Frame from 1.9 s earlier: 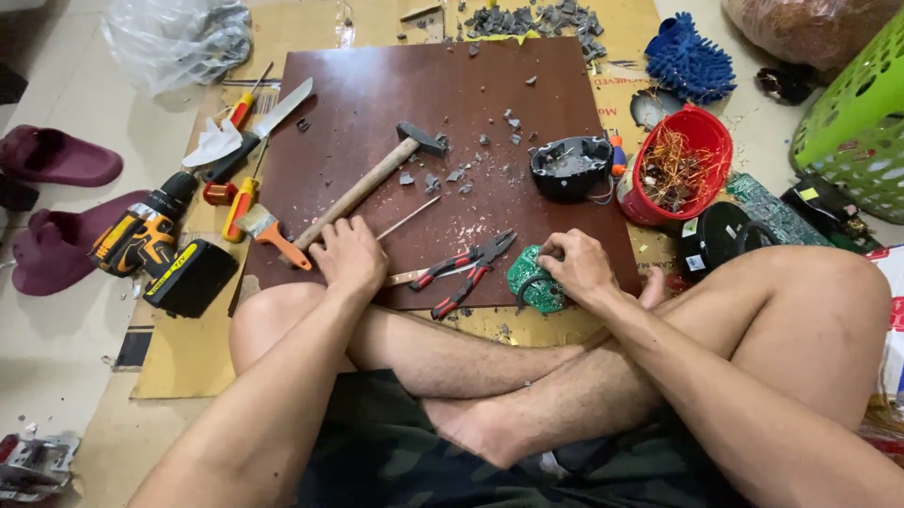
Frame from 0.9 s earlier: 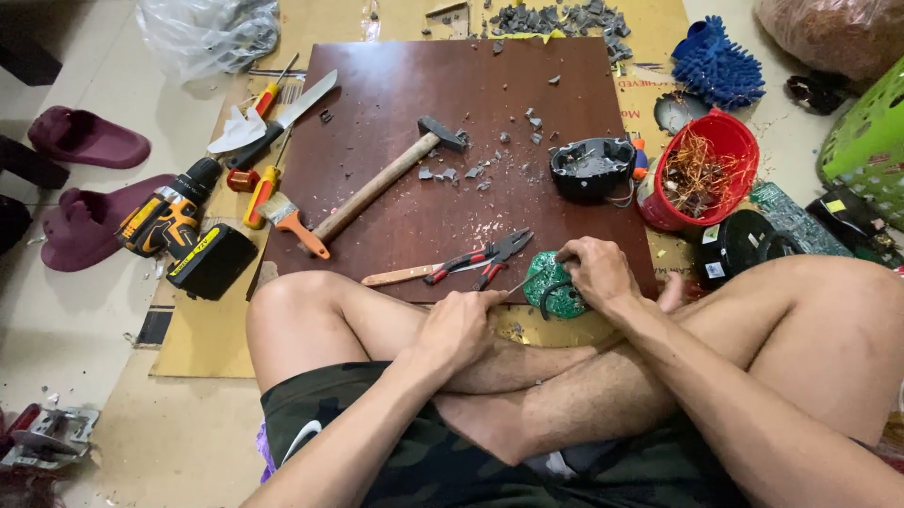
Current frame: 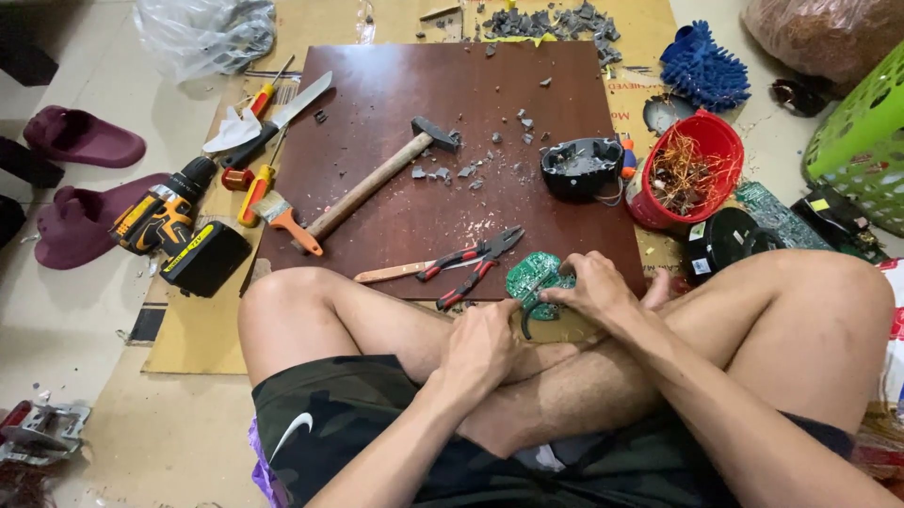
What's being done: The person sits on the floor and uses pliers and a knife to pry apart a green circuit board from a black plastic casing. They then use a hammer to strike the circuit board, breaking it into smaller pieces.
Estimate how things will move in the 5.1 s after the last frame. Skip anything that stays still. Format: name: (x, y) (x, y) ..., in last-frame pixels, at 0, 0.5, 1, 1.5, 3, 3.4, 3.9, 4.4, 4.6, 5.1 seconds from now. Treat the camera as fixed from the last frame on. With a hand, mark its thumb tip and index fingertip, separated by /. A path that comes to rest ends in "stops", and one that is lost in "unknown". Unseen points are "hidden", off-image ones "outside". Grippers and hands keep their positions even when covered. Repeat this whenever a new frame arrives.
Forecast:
green circuit board with black cable: (538, 284) (538, 281) (537, 283) (538, 283) (538, 284) (537, 283) (539, 271) stops
blue-handled screwdriver: (517, 301) (522, 300) (519, 308) (511, 294) (528, 302) (528, 301) (542, 291) (544, 284) (546, 283) (442, 215)
left hand: (510, 318)/(525, 315) (511, 321)/(524, 307) (506, 339)/(517, 314) (512, 333)/(513, 308) (520, 328)/(528, 316) (520, 338)/(530, 307) (537, 323)/(548, 294) (532, 302)/(549, 287) (534, 300)/(553, 284) (450, 254)/(447, 221)
right hand: (541, 297)/(560, 274) (540, 294)/(564, 269) (537, 298)/(565, 269) (537, 296)/(564, 267) (541, 296)/(566, 270) (538, 297)/(565, 270) (544, 292)/(567, 267) (549, 288)/(571, 265) (547, 290)/(572, 264) (543, 286)/(557, 237)

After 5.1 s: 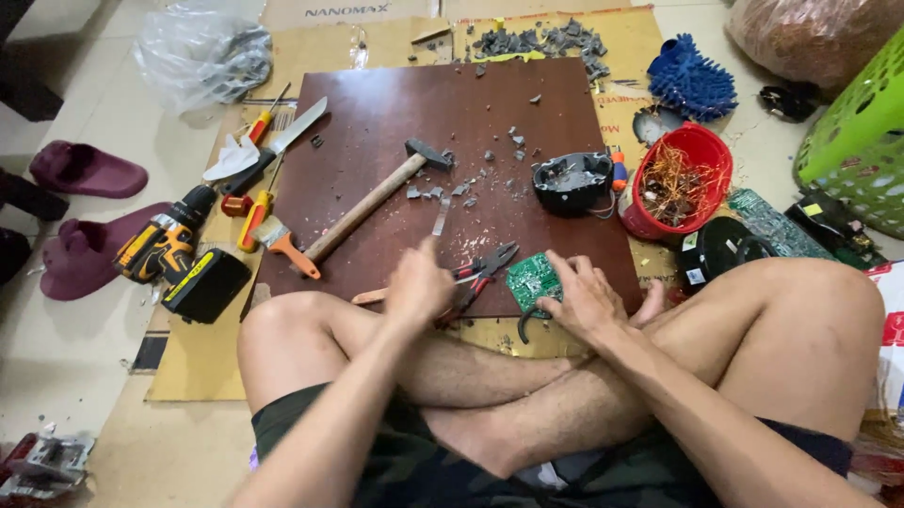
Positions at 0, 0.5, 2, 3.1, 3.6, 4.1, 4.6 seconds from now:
blue-handled screwdriver: (435, 237) (393, 236) stops
red and black pliers: (476, 274) (482, 269) (507, 286) (474, 255) (402, 264) (442, 267) (486, 286)
left hand: (443, 275)/(440, 243) (483, 292)/(460, 266) (520, 285)/(502, 288) (456, 284)/(451, 256) (388, 277)/(379, 262) (423, 283)/(426, 270) (480, 292)/(489, 273)
right hand: (538, 303)/(549, 255) (540, 303)/(554, 266) (546, 300)/(554, 291) (704, 179)/(656, 184) (556, 316)/(550, 292) (558, 280)/(568, 275) (557, 276)/(562, 281)

